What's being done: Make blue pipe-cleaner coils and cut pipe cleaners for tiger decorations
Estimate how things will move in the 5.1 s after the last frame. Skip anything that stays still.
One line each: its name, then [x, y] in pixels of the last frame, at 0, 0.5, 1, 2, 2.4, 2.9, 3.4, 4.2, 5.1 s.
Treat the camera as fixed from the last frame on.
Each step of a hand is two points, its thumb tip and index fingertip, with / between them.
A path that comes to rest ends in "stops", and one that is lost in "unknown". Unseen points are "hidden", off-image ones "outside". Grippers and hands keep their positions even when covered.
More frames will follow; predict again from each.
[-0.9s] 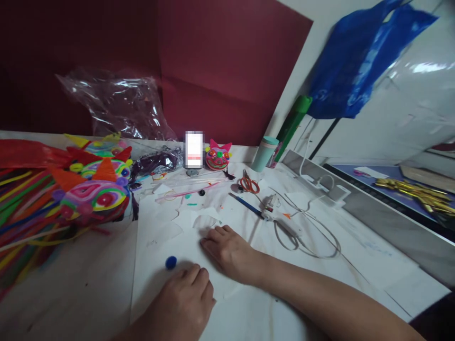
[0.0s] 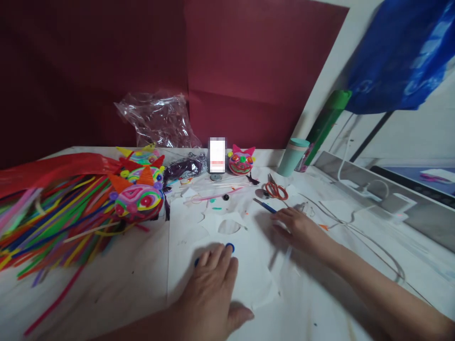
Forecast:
white hot glue gun: [309, 214] [309, 215] [316, 217] [323, 220] stops
small white paper cutout: [189, 193] [189, 193] [189, 193] [189, 193] [189, 193] [189, 193] [198, 207] [223, 244] [225, 246]
left hand: [251, 316]/[240, 263] [254, 307]/[241, 269] [258, 323]/[243, 267] [262, 335]/[238, 270] [256, 311]/[236, 267] [223, 255]/[226, 249] [190, 187]/[189, 182] [224, 246]/[225, 244] [229, 256]/[230, 247]
right hand: [276, 225]/[270, 222] [315, 234]/[321, 233] [331, 224]/[327, 220] [240, 254]/[230, 256] [237, 256]/[231, 259] [246, 247]/[234, 245] [247, 259]/[240, 263] [245, 246]/[242, 251] [243, 256]/[239, 259]

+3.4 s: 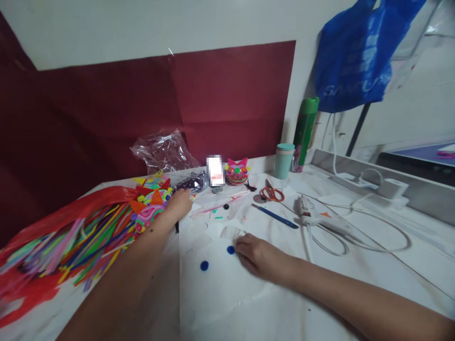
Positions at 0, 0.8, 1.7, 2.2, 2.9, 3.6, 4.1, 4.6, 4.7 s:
small white paper cutout: [201, 217] [219, 243] [221, 245] [225, 250] [226, 251] [215, 238] hidden hidden hidden
left hand: [193, 201]/[192, 197] [217, 243]/[220, 243] [222, 251]/[223, 245] [226, 255]/[228, 250] [227, 256]/[228, 249] [215, 242]/[215, 238] [230, 266]/[232, 261] [225, 265]/[231, 266] [227, 268]/[232, 267]
right hand: [242, 256]/[237, 260] [235, 243]/[234, 247] [235, 252]/[232, 255] [235, 255]/[233, 258] [234, 256]/[234, 262] [233, 253]/[237, 256] [230, 255]/[234, 261] [228, 260]/[231, 267] [227, 262]/[232, 268]

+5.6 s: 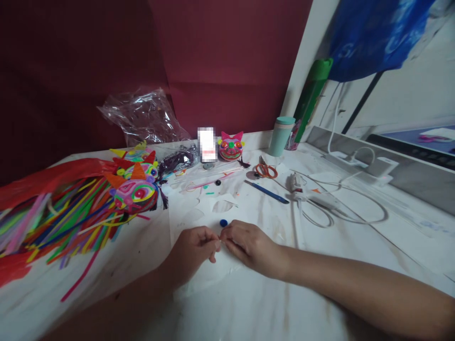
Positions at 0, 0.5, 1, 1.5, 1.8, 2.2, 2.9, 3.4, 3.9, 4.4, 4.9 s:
left hand: [217, 244]/[218, 249] [216, 246]/[217, 251] [216, 242]/[216, 247] [213, 233]/[216, 236] [213, 235]/[216, 236] [183, 211]/[184, 213] [187, 214]/[189, 206] [226, 270]/[234, 270] [227, 270]/[231, 278] [225, 264]/[227, 271] [210, 242]/[213, 246]
right hand: [226, 243]/[223, 249] [225, 244]/[223, 252] [221, 236]/[223, 243] [220, 230]/[224, 236] [221, 229]/[223, 234] [228, 223]/[237, 224] [232, 211]/[233, 211] [232, 217]/[231, 220] [243, 215]/[236, 217] [231, 228]/[231, 233] [233, 226]/[229, 231]

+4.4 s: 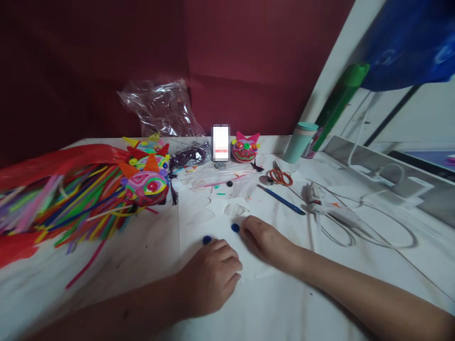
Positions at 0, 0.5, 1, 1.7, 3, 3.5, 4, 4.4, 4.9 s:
small white paper cutout: hidden hidden hidden [194, 177] [238, 236] [236, 231] [236, 233] [236, 234] [228, 225]
left hand: [238, 272]/[239, 279] [222, 246]/[224, 250] [181, 184]/[180, 185] [189, 183]/[191, 176] [231, 240]/[232, 230] [236, 236]/[234, 224] [235, 238]/[233, 229] [237, 239]/[235, 230] [228, 228]/[226, 221]
right hand: [243, 233]/[243, 238] [247, 231]/[243, 236] [260, 216]/[253, 215] [257, 213]/[253, 215] [245, 241]/[246, 240] [253, 234]/[247, 234] [250, 234]/[243, 238] [252, 236]/[248, 243] [248, 227]/[249, 236]

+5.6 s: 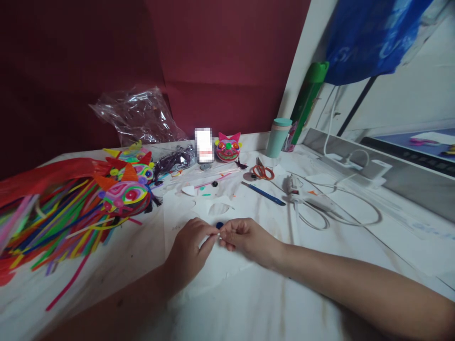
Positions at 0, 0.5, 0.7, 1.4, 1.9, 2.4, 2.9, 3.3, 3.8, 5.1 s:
left hand: [215, 235]/[220, 238] [218, 235]/[218, 244] [220, 237]/[221, 243] [215, 233]/[215, 239] [219, 234]/[220, 241] [204, 221]/[206, 223] [209, 227]/[210, 227] [211, 232]/[214, 234] [214, 239]/[218, 237] [215, 245]/[218, 257]
right hand: [218, 234]/[221, 242] [226, 239]/[222, 245] [227, 235]/[226, 243] [223, 244]/[227, 250] [229, 236]/[223, 239] [232, 230]/[224, 230] [221, 253]/[224, 261] [221, 253]/[221, 260] [219, 234]/[225, 239] [228, 246]/[228, 252]

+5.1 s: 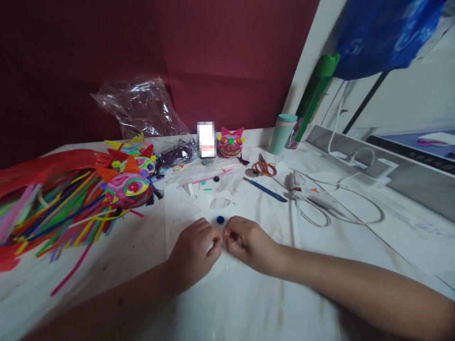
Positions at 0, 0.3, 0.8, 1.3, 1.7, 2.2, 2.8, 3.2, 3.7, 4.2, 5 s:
white hot glue gun: [306, 191] [306, 191] [306, 191] [306, 191] [302, 187] [263, 205] [252, 219] stops
left hand: [215, 237]/[218, 249] [215, 231]/[215, 235] [200, 215]/[192, 217] [200, 206]/[199, 205] [200, 207]/[200, 206] [203, 212]/[205, 216] [205, 214]/[208, 219] stops
right hand: [228, 239]/[228, 244] [231, 232]/[232, 236] [245, 201]/[243, 200] [315, 164]/[308, 163] [308, 197]/[306, 195] [271, 217]/[266, 225] [258, 228]/[257, 236] stops

